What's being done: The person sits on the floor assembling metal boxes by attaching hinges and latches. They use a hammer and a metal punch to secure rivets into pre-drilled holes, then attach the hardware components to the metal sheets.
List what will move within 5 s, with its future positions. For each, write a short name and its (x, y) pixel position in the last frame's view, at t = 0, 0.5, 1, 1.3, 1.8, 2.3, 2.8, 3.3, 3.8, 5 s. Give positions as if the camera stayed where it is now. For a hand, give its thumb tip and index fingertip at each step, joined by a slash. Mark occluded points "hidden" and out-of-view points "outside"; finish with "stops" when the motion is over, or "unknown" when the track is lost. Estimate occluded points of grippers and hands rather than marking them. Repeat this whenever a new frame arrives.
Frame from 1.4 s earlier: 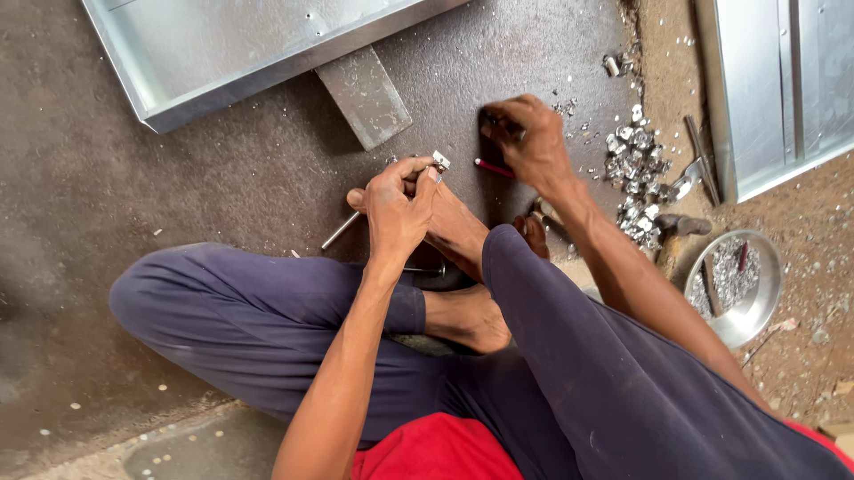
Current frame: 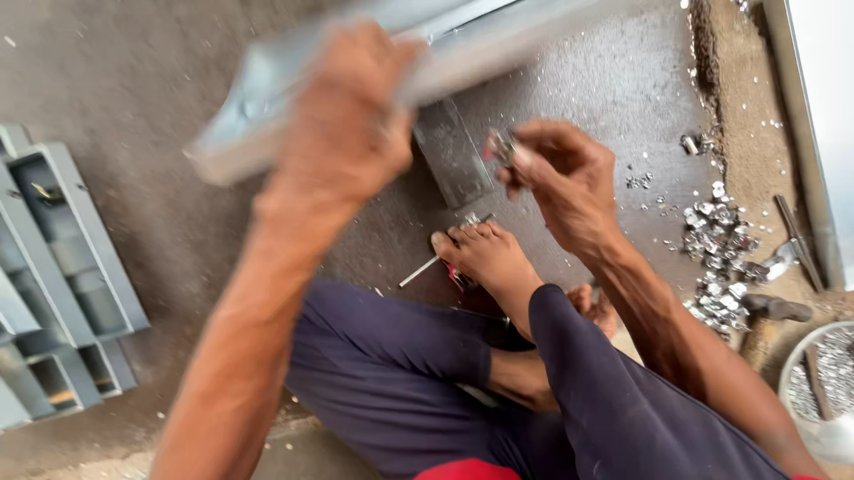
galvanized sheet metal tray: (400, 60) (357, 58) (370, 38) (474, 108) (476, 92) (477, 86) (495, 104) (451, 138) (472, 132) (482, 149)
wooden-handled hammer: (608, 295) (608, 295) (608, 295) (608, 295) (608, 295) (608, 295) (608, 295) (608, 295) (609, 315) (769, 295)
small shiny metal bracket: (500, 147) (358, 2) (381, 44) hidden hidden hidden hidden hidden hidden hidden
left hand: (407, 99)/(405, 47) outside (378, 67)/(364, 15) (461, 202)/(460, 183) (443, 183)/(441, 181) (449, 187)/(451, 187) (450, 195)/(450, 186) (474, 235)/(453, 219) (466, 234)/(447, 216) (463, 231)/(453, 228)
right hand: (519, 154)/(516, 129) (368, 3)/outside (421, 49)/(406, 33) (487, 151)/(483, 161) (494, 171)/(499, 170) (500, 174)/(502, 178) (522, 176)/(531, 162) (525, 220)/(545, 204) (492, 244)/(490, 227) (588, 268)/(579, 247)

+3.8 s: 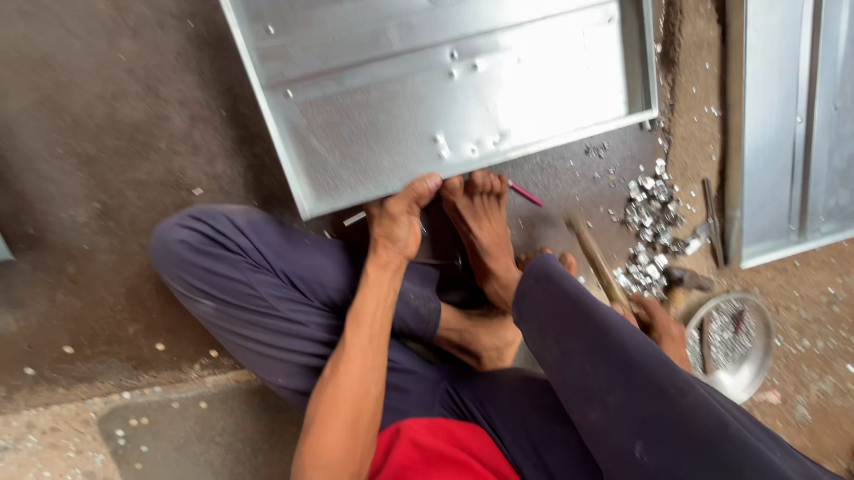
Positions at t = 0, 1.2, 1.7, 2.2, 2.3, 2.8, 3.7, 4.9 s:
galvanized sheet metal tray: (447, 67) (454, 89) (453, 61) outside (477, 7) (474, 36) (492, 59) (492, 48)
wooden-handled hammer: (596, 264) (725, 255) (590, 200) (602, 187) (602, 187) (594, 191) (580, 198) (513, 156)
rectangular steel anvil block: hidden hidden hidden (428, 124) (435, 150) (445, 155) stops
left hand: (430, 182)/(410, 160) (425, 179)/(414, 175) (417, 133)/(420, 125) (410, 20)/(402, 25) (418, 52)/(410, 55) (359, 87)/(339, 79) (383, 94)/(348, 73) (377, 91)/(333, 73)
right hand: (451, 199)/(452, 179) (544, 230)/(535, 210) (602, 237)/(620, 236) (427, 163)/(417, 96) (444, 164)/(439, 111) (506, 129)/(490, 115) (459, 194)/(460, 181) (475, 200)/(483, 194)

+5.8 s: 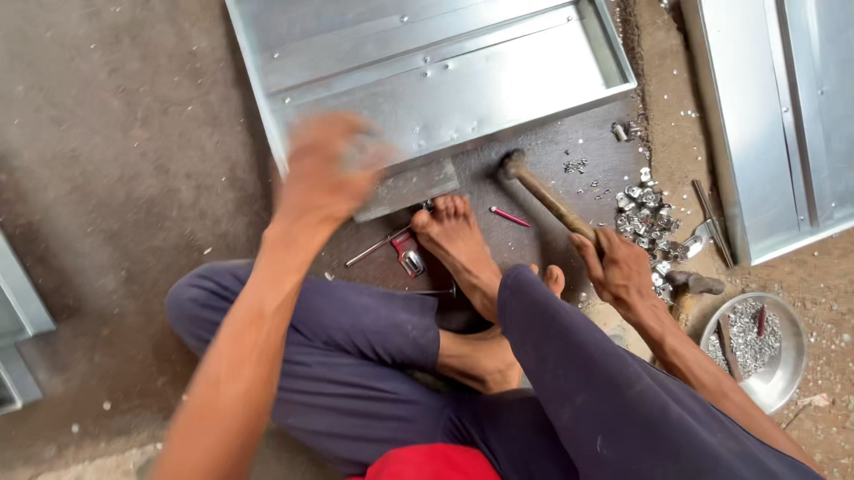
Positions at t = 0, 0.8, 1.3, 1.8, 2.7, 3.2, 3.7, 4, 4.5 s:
galvanized sheet metal tray: (427, 60) (516, 96) (496, 103) (501, 101) (406, 113) stops
wooden-handled hammer: (550, 203) hidden hidden hidden (578, 201) stops
sliding bolt latch with rod: (403, 245) (362, 253) (392, 266) (413, 263) (415, 198) (430, 140) (420, 105) (380, 92) (364, 94)
small shiny metal bracket: hidden (407, 104) (388, 88) (385, 82) (336, 150) (336, 150) (336, 150) hidden hidden
left hand: (405, 170)/(366, 137) (413, 253)/(415, 223) (423, 257)/(420, 244) (403, 248)/(407, 227) (435, 199)/(433, 182) (469, 143)/(464, 136) (459, 104)/(456, 100) (407, 76)/(400, 72) (378, 90)/(373, 83)
right hand: (550, 229)/(569, 222) (606, 200)/(577, 198) (549, 163)/(543, 166) (545, 163)/(540, 174) (595, 170)/(602, 166) (589, 156)/(594, 157) (577, 169)/(584, 168) (581, 146)/(590, 153) (389, 66)/(395, 67)

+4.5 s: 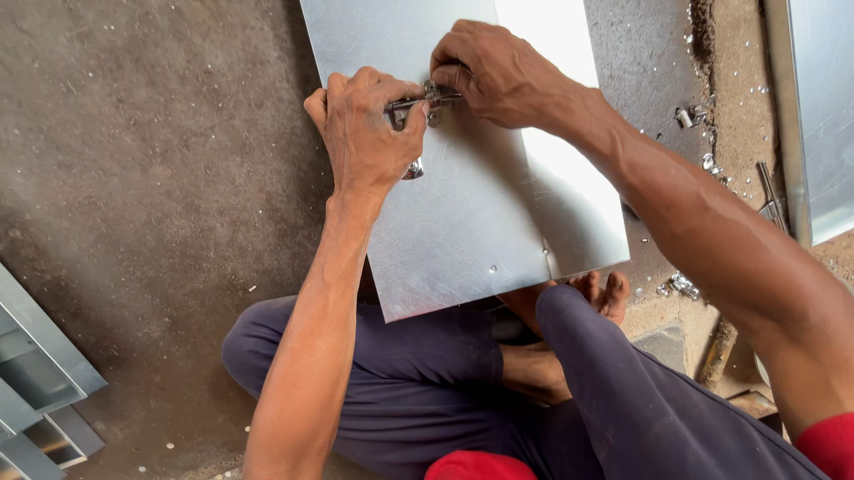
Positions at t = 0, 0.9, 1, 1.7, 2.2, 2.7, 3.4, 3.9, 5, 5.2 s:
galvanized sheet metal tray: (467, 133) (464, 140) (464, 140) (464, 145) (466, 147) (468, 136) (828, 41) (463, 118) (392, 41) (381, 31)
sliding bolt latch with rod: (407, 105) (419, 100) (419, 103) (419, 108) (419, 106) (414, 102) (478, 178) (522, 231) (431, 129) (433, 133)
left hand: (428, 103)/(421, 95) (429, 97)/(430, 83) (430, 97)/(432, 85) (429, 101)/(431, 89) (434, 100)/(432, 85) (412, 105)/(394, 76) (746, 283)/(853, 107) (474, 289)/(506, 258) (319, 78)/(349, 43) (326, 82)/(356, 52)
right hand: (438, 73)/(443, 71) (459, 37)/(459, 44) (470, 58)/(464, 54) (457, 101)/(464, 70) (452, 98)/(481, 48) (445, 106)/(445, 77) (791, 83)/(793, 48) (543, 153)/(495, 146) (402, 137)/(433, 97) (444, 103)/(458, 98)

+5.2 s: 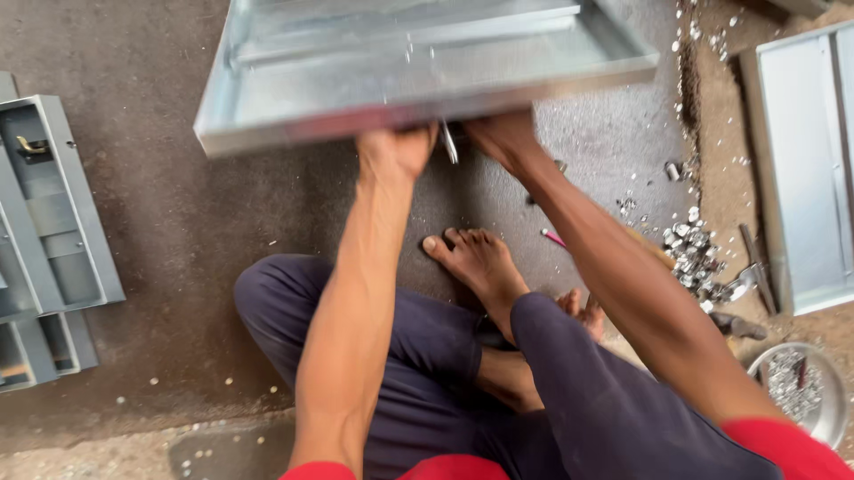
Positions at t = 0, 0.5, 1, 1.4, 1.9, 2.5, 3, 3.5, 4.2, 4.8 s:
galvanized sheet metal tray: (420, 47) (422, 126) (426, 132) (419, 130) (424, 133) (475, 117) (474, 112) (482, 116) (478, 113) outside
wooden-handled hammer: (640, 243) (612, 251) (532, 172) (509, 181) (588, 133) (614, 129) (598, 116) (524, 159) (735, 258) (566, 194)
sliding bolt latch with rod: (448, 141) (466, 243) (466, 240) (464, 241) (469, 250) (502, 238) (506, 215) (506, 215) (506, 215) outside
left hand: (371, 82)/(399, 67) (418, 181)/(446, 163) (414, 166)/(440, 153) (413, 162)/(438, 152) (421, 171)/(442, 165) (439, 182)/(467, 172) (512, 256)/(495, 207) (440, 191)/(494, 146) (441, 201)/(487, 144) outside
right hand: (461, 114)/(473, 117) (460, 256)/(445, 240) (461, 259)/(454, 247) (457, 258)/(449, 238) (577, 208)/(586, 223) (578, 212)/(603, 196) (574, 191)/(602, 177) (472, 237)/(458, 233) (452, 256)/(435, 243) (578, 238)/(594, 233)

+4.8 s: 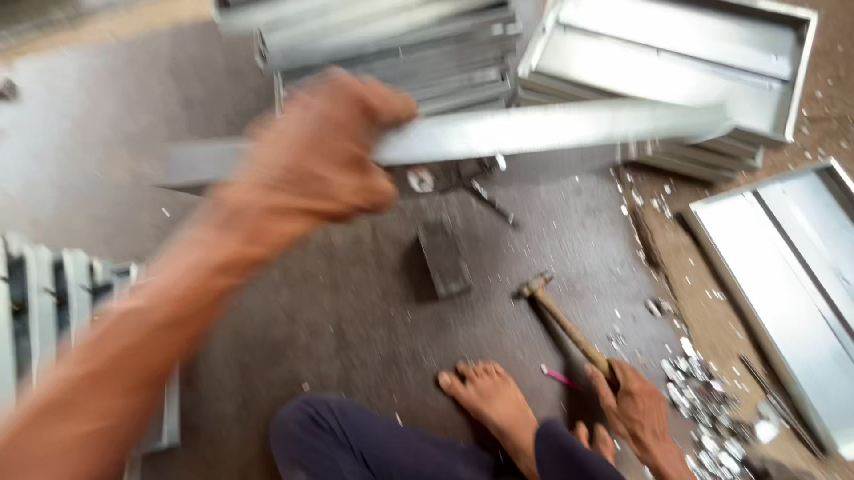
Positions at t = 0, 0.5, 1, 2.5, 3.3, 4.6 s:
galvanized sheet metal tray: (794, 293) (794, 293) (794, 293) (430, 271) (414, 269) (414, 269)
wooden-handled hammer: (571, 331) (553, 348) (553, 348) (553, 348) (553, 348) (636, 443)
right hand: (590, 373)/(606, 367) (590, 349)/(589, 335) (460, 406)/(449, 396) (557, 336)/(558, 338) outside outside

